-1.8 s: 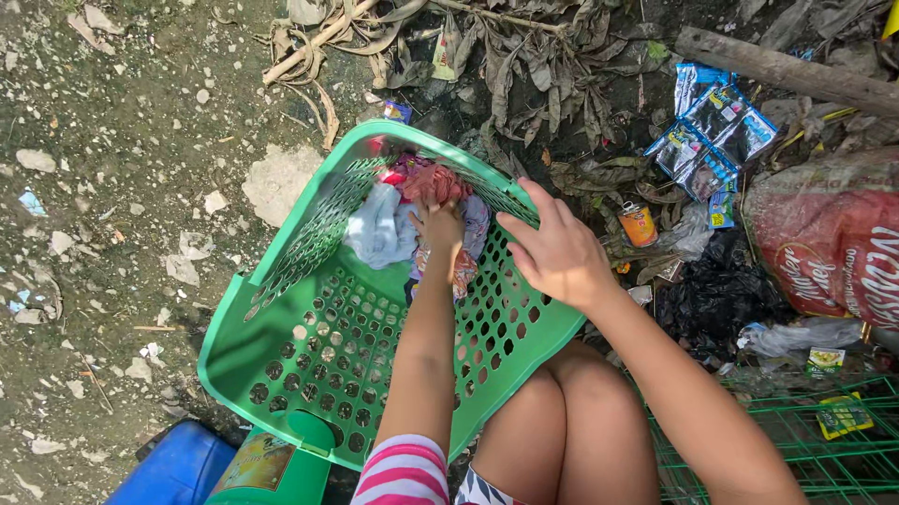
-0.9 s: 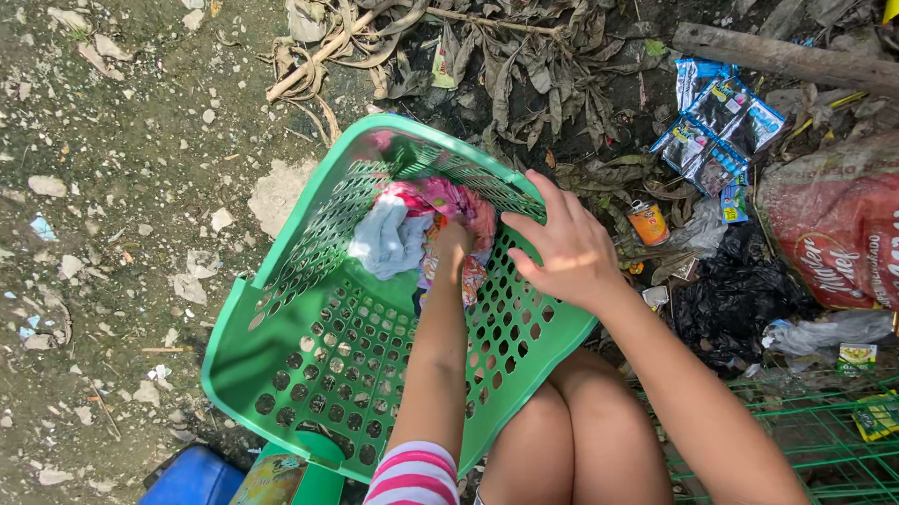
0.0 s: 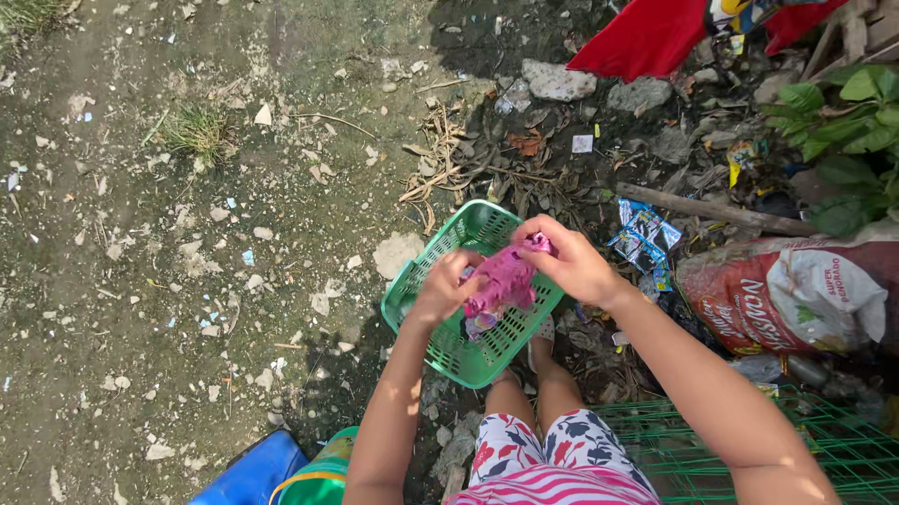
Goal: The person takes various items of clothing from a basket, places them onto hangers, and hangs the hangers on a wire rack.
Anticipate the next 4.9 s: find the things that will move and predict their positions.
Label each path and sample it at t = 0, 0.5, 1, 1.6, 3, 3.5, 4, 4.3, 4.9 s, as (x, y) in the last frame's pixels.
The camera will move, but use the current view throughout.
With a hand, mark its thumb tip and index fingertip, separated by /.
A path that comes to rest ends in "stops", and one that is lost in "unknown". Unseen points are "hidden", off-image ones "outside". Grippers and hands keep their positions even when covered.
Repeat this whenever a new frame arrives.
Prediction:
pink patterned shorts: (501, 282) (564, 228) (626, 211) (610, 204) (595, 50) (478, 68) (540, 84) (671, 146) (670, 263)
left hand: (486, 278)/(479, 262) (486, 211)/(480, 206) (627, 216)/(623, 189) (609, 173)/(613, 156) (649, 102)/(655, 92) (542, 108)/(541, 101) (532, 161)/(534, 158) outside outside
right hand: (521, 253)/(519, 238) (685, 199)/(713, 182) (611, 223)/(611, 176) (590, 267)/(662, 192) (580, 19)/(565, 49) (491, 51)/(478, 35) (541, 95)/(547, 68) (659, 133)/(688, 108) (748, 221)/(738, 208)

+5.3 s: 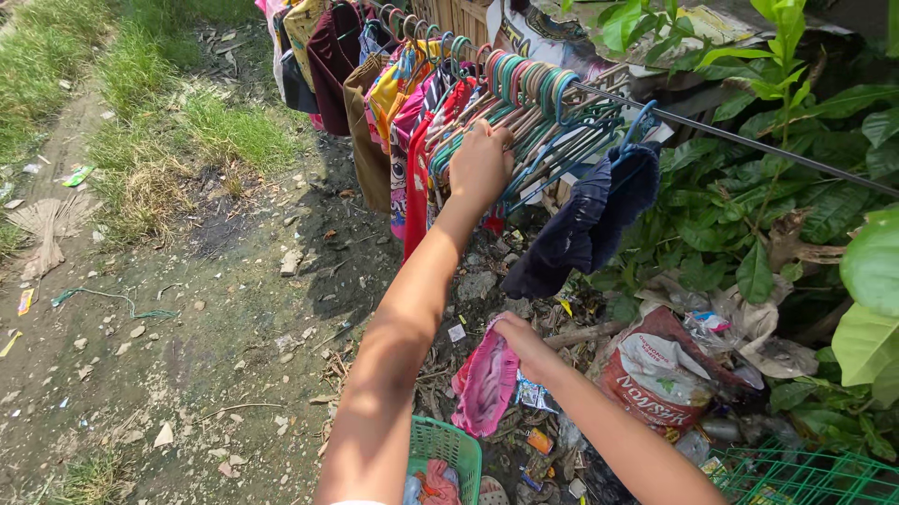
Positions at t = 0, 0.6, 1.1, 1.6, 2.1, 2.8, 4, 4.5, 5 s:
pink patterned shorts: (486, 382) (502, 382) (484, 386) (468, 388) (446, 355) (453, 396) (381, 400) (399, 419) (390, 389)
beige plastic hanger: hidden hidden hidden (498, 116) (363, 189) (415, 309) (366, 367) (369, 364) (404, 353)
left hand: (508, 153)/(509, 142) (537, 140)/(533, 137) (526, 144)/(523, 145) (489, 128)/(487, 132) (335, 240)/(344, 232) (409, 371)/(413, 364) (305, 386)/(313, 369) (331, 446)/(350, 413) (305, 384)/(325, 355)
right hand: (494, 327)/(491, 327) (505, 332)/(501, 332) (479, 334)/(476, 332) (460, 334)/(460, 330) (454, 288)/(444, 292) (445, 337)/(442, 324) (447, 458)/(435, 426) (401, 345)/(396, 334) (450, 321)/(456, 300)

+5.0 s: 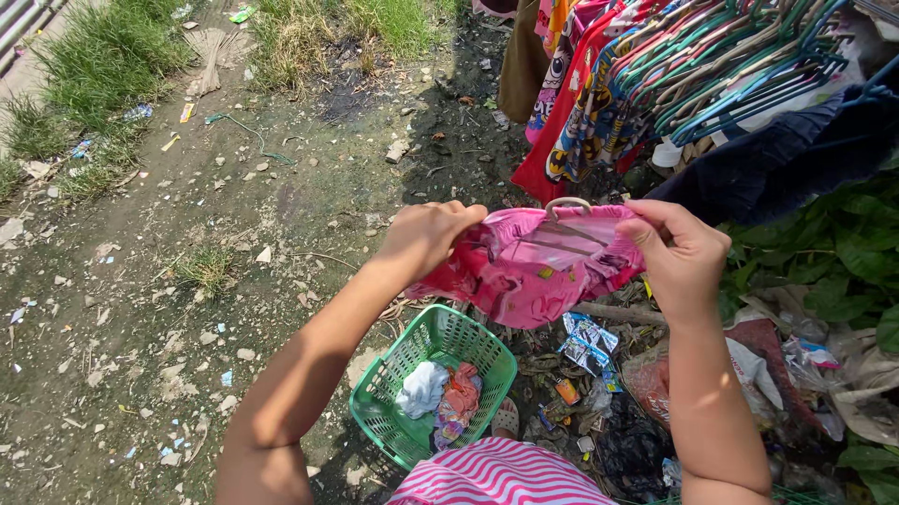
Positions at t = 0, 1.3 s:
pink patterned shorts: (531, 262) outside
beige plastic hanger: (558, 236) outside
left hand: (453, 231)/(479, 213) outside/(894, 134)
right hand: (623, 219)/(633, 203) (894, 280)/outside

